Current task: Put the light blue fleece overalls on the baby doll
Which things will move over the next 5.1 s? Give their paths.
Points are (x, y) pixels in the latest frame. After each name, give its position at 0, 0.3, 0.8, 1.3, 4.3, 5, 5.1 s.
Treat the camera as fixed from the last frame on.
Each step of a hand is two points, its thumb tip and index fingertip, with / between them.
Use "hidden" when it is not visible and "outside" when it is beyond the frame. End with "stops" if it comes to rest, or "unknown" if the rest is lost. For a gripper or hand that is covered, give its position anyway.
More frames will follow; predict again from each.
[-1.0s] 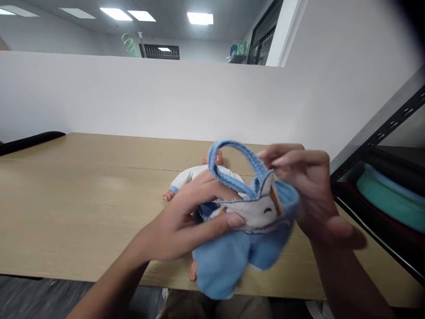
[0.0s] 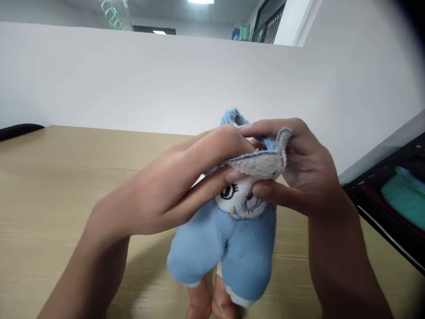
light blue fleece overalls: (229, 217) (228, 215) (224, 217) (223, 217) outside (217, 263) (216, 257)
left hand: (236, 178)/(249, 175) (232, 167)/(239, 156) (241, 154)/(247, 154) unknown
right hand: (245, 198)/(249, 128) (248, 172)/(266, 157) (244, 206)/(239, 174) (239, 199)/(223, 161) outside (222, 252)/(214, 219) (221, 247)/(214, 224)

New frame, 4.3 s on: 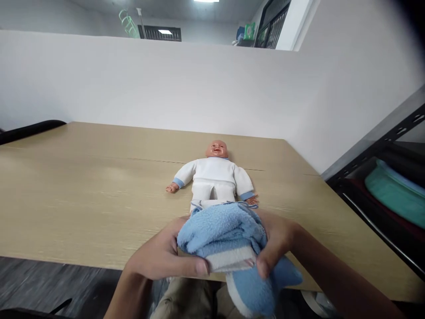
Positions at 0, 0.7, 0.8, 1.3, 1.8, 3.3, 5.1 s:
light blue fleece overalls: (229, 244) (216, 225) (216, 221) (218, 199) (209, 225) (221, 206) (239, 208)
left hand: (210, 273)/(223, 245) (207, 216)/(207, 212) (206, 207)/(207, 206) (206, 194)/(205, 197) (197, 220)/(196, 222) (195, 196)/(196, 175) (237, 208)/(233, 206)
right hand: (261, 294)/(229, 254) (220, 218)/(215, 195) (220, 215)/(215, 199) (219, 192)/(220, 188) (206, 219)/(207, 213) (228, 204)/(224, 186) (254, 191)/(245, 195)

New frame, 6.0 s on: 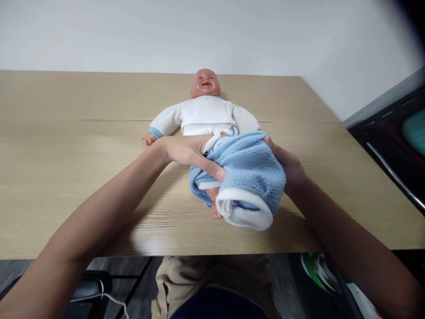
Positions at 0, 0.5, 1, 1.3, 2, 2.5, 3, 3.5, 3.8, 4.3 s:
light blue fleece overalls: (240, 174) (235, 168) (235, 164) (233, 165) (233, 194) (234, 200) (230, 193) (230, 182) (229, 175) (224, 176)
left hand: (222, 186)/(239, 163) (240, 169)/(245, 160) (222, 181)/(237, 163) (229, 178)/(242, 159) (227, 186)/(231, 176) (228, 191)/(231, 178) (229, 195)/(233, 168) (222, 183)/(229, 162) (218, 183)/(222, 164) (218, 179)/(221, 171)
right hand: (257, 135)/(237, 149) (264, 182)/(240, 173) (266, 157)/(233, 162) (245, 158)/(236, 143) (242, 200)/(242, 192) (243, 207)/(242, 192) (246, 197)/(252, 186) (245, 189)/(252, 168) (245, 182)/(246, 172) (241, 186)/(237, 174)

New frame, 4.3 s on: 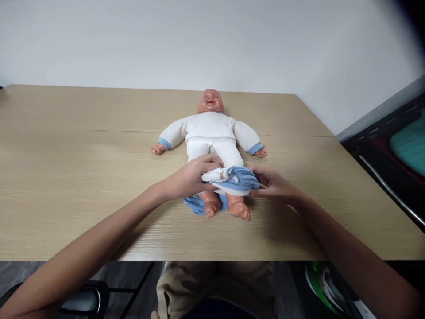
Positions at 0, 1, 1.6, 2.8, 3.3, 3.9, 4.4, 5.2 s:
light blue fleece overalls: (227, 183) (217, 174) (212, 173) (212, 169) (210, 162) (214, 168) (212, 170) (209, 168)
baby doll in white clothes: (211, 142) (211, 142) (210, 151) (211, 152) (210, 150) (212, 153) (212, 154) (210, 158)
left hand: (222, 186)/(225, 179) (196, 172)/(194, 169) (184, 154)/(186, 159) (197, 148)/(200, 145) (196, 136)/(191, 133) (195, 140)/(196, 142) (189, 156)/(189, 153) (193, 129)/(191, 136)
right hand: (243, 193)/(239, 182) (235, 156)/(236, 155) (237, 158)/(237, 158) (221, 139)/(224, 139) (220, 130)/(222, 138) (234, 132)/(227, 139) (235, 149)/(238, 154) (230, 138)/(234, 139)

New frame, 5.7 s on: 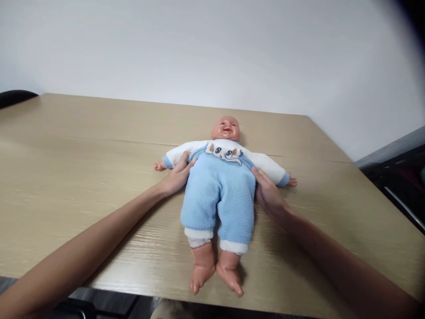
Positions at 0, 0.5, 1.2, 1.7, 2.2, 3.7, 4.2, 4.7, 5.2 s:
left hand: (198, 159)/(196, 164) (198, 156)/(198, 159) (191, 152)/(190, 158) (190, 152)/(188, 155) (190, 152)/(189, 157) (189, 141)/(187, 147) (204, 132)/(198, 139) (204, 126)/(203, 127) (211, 139)/(206, 141)
right hand: (251, 165)/(244, 167) (250, 162)/(249, 169) (251, 164)/(252, 170) (220, 126)/(222, 127) (187, 154)/(180, 150) (198, 139)/(202, 143) (208, 131)/(212, 138) (212, 130)/(216, 137) (220, 136)/(224, 142)

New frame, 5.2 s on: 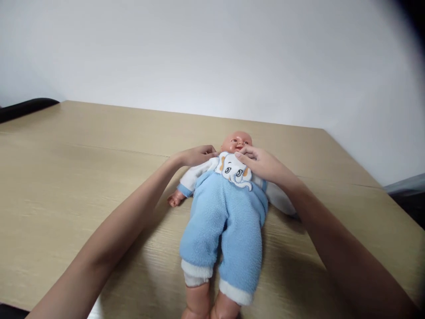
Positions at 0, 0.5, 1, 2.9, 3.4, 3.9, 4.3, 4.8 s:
left hand: (221, 156)/(216, 157) (204, 179)/(201, 181) (220, 174)/(224, 170) (255, 166)/(258, 163) (252, 164)/(256, 160) (250, 165)/(255, 164) stops
right hand: (232, 156)/(235, 160) (266, 189)/(266, 188) (284, 209)/(287, 189) (264, 170)/(263, 177) unknown

